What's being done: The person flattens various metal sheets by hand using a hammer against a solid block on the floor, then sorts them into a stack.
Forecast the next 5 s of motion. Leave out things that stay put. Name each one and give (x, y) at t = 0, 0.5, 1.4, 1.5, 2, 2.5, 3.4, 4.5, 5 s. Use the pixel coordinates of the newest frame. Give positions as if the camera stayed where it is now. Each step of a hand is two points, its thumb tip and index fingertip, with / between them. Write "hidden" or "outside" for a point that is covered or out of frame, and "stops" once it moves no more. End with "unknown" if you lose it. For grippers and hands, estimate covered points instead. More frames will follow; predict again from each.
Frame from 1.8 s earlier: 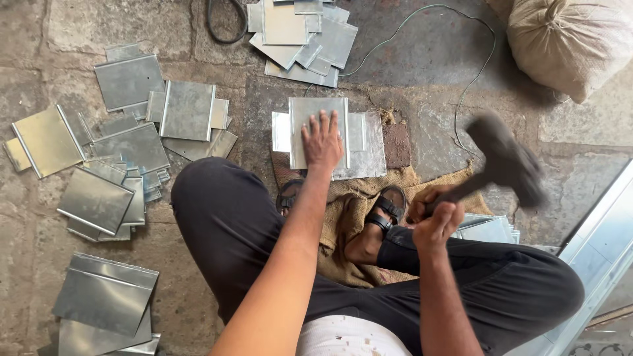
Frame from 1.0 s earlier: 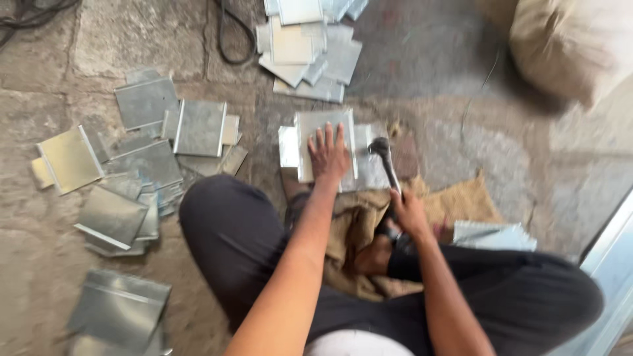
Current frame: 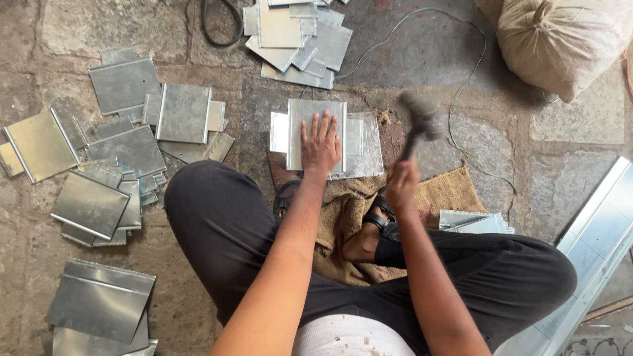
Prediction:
dark metal hammer: (411, 140) (378, 138) (391, 146) (386, 152) (360, 171) (538, 276) (366, 187) (561, 244) (481, 133)
left hand: (336, 135)/(335, 112) (335, 131)/(333, 107) (333, 127)/(336, 103) (333, 130)/(333, 112) (318, 133)/(332, 121) (322, 132)/(315, 108) (322, 135)/(318, 111) stops
right hand: (401, 157)/(391, 166) (382, 149)/(379, 164) (384, 181)/(378, 191) (381, 183)/(376, 194) (365, 186)/(361, 203) (475, 252)/(443, 225) (367, 207)/(365, 217) (500, 236)/(468, 205) (446, 179)/(435, 188)

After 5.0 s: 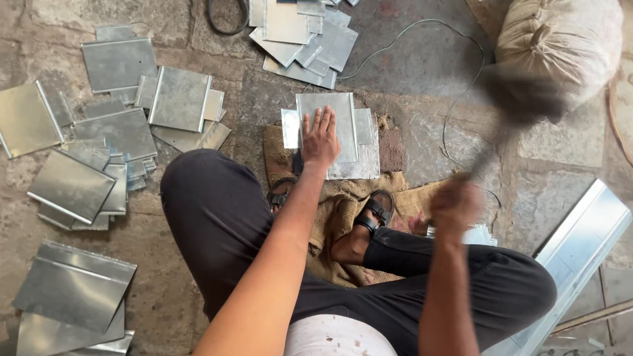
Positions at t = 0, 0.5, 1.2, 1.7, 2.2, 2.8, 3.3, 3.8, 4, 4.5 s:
dark metal hammer: (497, 138) (375, 158) (384, 165) (386, 176) (557, 219) (544, 156) (385, 151) (415, 171) (427, 132) (377, 158)
square metal sheet with side tabs: (326, 129) (326, 127) (328, 127) (327, 128) (328, 141) (329, 142) stops
left hand: (333, 129)/(333, 105) (334, 132)/(333, 106) (335, 129)/(335, 105) (335, 126)/(336, 103) (334, 142)/(337, 120) (331, 139)/(335, 120) (330, 137)/(335, 117) (332, 140)/(336, 120) (336, 138)/(338, 120) (339, 135)/(340, 124)
right hand: (458, 181)/(444, 190) (379, 181)/(378, 194) (389, 191)/(382, 206) (390, 200)/(384, 211) (486, 226)/(459, 211) (487, 200)/(457, 197) (387, 186)/(381, 202) (400, 178)/(393, 188) (422, 177)/(409, 190) (387, 184)/(390, 182)

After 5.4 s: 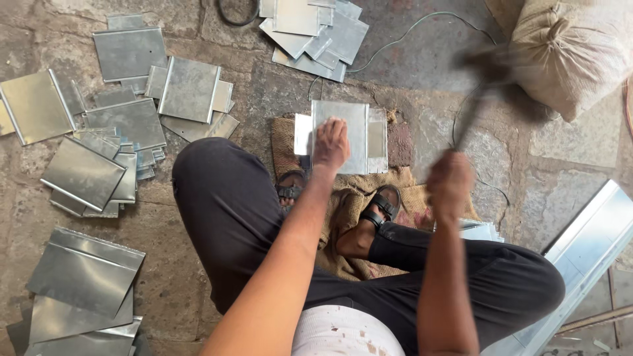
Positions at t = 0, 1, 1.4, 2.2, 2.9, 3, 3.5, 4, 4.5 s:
dark metal hammer: (475, 107) (458, 168) (532, 115) (434, 129) (396, 139) (418, 132) (456, 131) (437, 130) (437, 125)
square metal sheet with side tabs: (339, 136) (343, 148) (342, 149) (342, 150) (345, 145) (346, 145) (345, 144) (346, 141) (348, 135)
left hand: (343, 132)/(346, 119) (344, 139)/(348, 135) (347, 141)/(348, 132) (347, 142)/(348, 129) (349, 143)/(349, 123) (350, 144)/(349, 124) (353, 143)/(350, 121) (350, 144)/(350, 119) (351, 137)/(350, 113)
right hand: (456, 154)/(438, 166) (426, 162)/(418, 158) (491, 166)/(472, 159) (410, 163)/(400, 164) (401, 170)/(396, 177) (414, 173)/(405, 180) (432, 178)/(420, 184) (423, 176)/(412, 184) (428, 171)/(416, 181)

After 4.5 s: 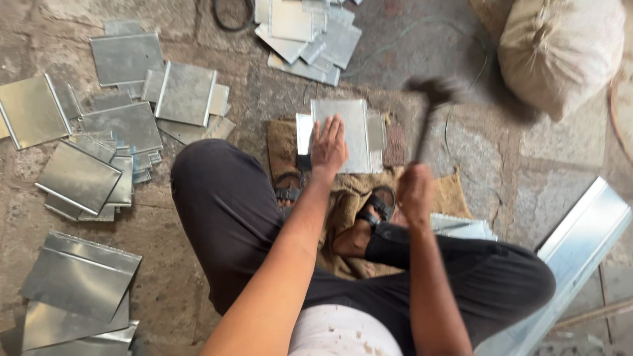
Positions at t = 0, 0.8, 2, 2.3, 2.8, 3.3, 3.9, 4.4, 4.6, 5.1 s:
dark metal hammer: (426, 124) (410, 168) (380, 174) (392, 189) (387, 189) (386, 190) (383, 191) (390, 172) (378, 172) (393, 170)
square metal sheet with side tabs: (340, 135) (340, 131) (333, 129) (332, 130) (345, 119) (342, 131) (343, 122) (328, 136) stops
left hand: (343, 138)/(342, 114) (344, 132)/(342, 110) (336, 129)/(336, 110) (291, 114)/(275, 106) (335, 120)/(338, 116) (302, 153)/(304, 143) (340, 154)/(345, 137) (332, 157)/(329, 147) (338, 136)/(338, 118) (336, 130)/(334, 108)
right hand: (418, 169)/(407, 179) (398, 188)/(390, 192) (380, 200)/(371, 211) (374, 203)/(377, 212) (374, 198)/(373, 205) (373, 198)/(371, 206) (366, 202)/(368, 205) (371, 196)/(373, 197) (363, 196)/(369, 195) (385, 196)/(379, 198)

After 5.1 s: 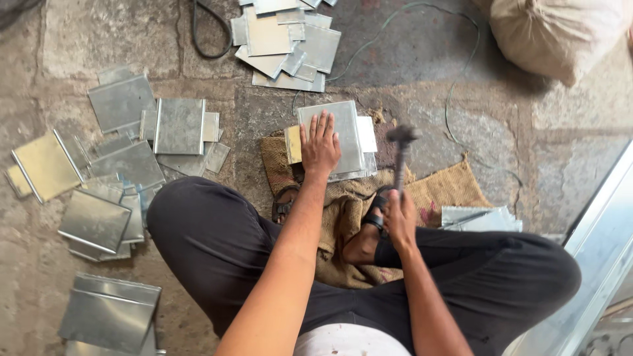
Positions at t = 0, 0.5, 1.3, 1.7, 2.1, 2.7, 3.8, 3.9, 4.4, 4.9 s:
dark metal hammer: (400, 163) (391, 175) (384, 161) (513, 210) (447, 125) (430, 135) (387, 168) (387, 146) (393, 150) (425, 128)
square metal sheet with side tabs: (330, 138) (329, 133) (329, 131) (332, 141) (331, 143) (333, 149) (335, 159) stops
left hand: (336, 131)/(331, 109) (336, 127)/(331, 105) (335, 123)/(331, 102) (337, 134)/(333, 112) (337, 138)/(333, 115) (337, 145)/(334, 123) (340, 155)/(337, 133) stops
right hand: (395, 192)/(390, 195) (391, 198)/(385, 209) (391, 197)/(382, 213) (441, 202)/(422, 193) (446, 181)/(424, 194) (427, 185)/(413, 198) (389, 180)/(386, 191) (394, 177)/(388, 190) (399, 170)/(394, 180) (404, 161)/(394, 175)

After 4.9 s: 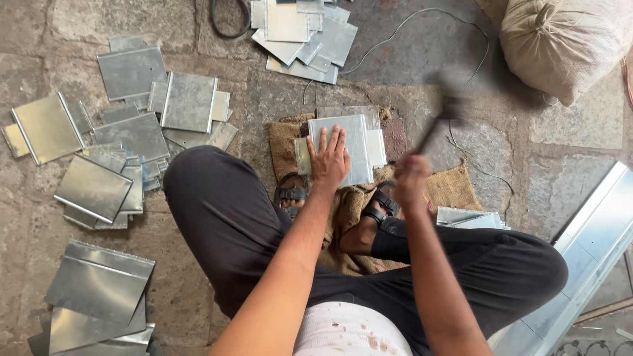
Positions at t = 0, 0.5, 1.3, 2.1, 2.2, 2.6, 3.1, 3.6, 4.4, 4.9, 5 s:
dark metal hammer: (435, 124) (380, 144) (394, 141) (402, 160) (381, 159) (397, 160) (391, 167) (386, 157) (385, 162) (400, 158) (433, 146)
square metal sheet with side tabs: (340, 151) (337, 137) (330, 130) (332, 124) (331, 123) (334, 127) (324, 126) (303, 110) (328, 135) stops
left hand: (345, 149)/(344, 126) (344, 132)/(342, 110) (338, 126)/(333, 104) (342, 119)/(336, 99) (341, 119)/(335, 99) (349, 123)/(342, 99) (323, 101)/(298, 90) (274, 89)/(271, 86) (320, 140)/(306, 129) (339, 127)/(337, 106) (336, 128)/(338, 108)
right hand: (412, 153)/(400, 167) (389, 162)/(384, 180) (399, 163)/(392, 181) (394, 187)/(387, 200) (391, 184)/(387, 201) (398, 186)/(391, 202) (393, 186)/(387, 193) (385, 176)/(379, 184) (381, 180)/(372, 187) (396, 185)/(386, 196) (418, 184)/(405, 196)

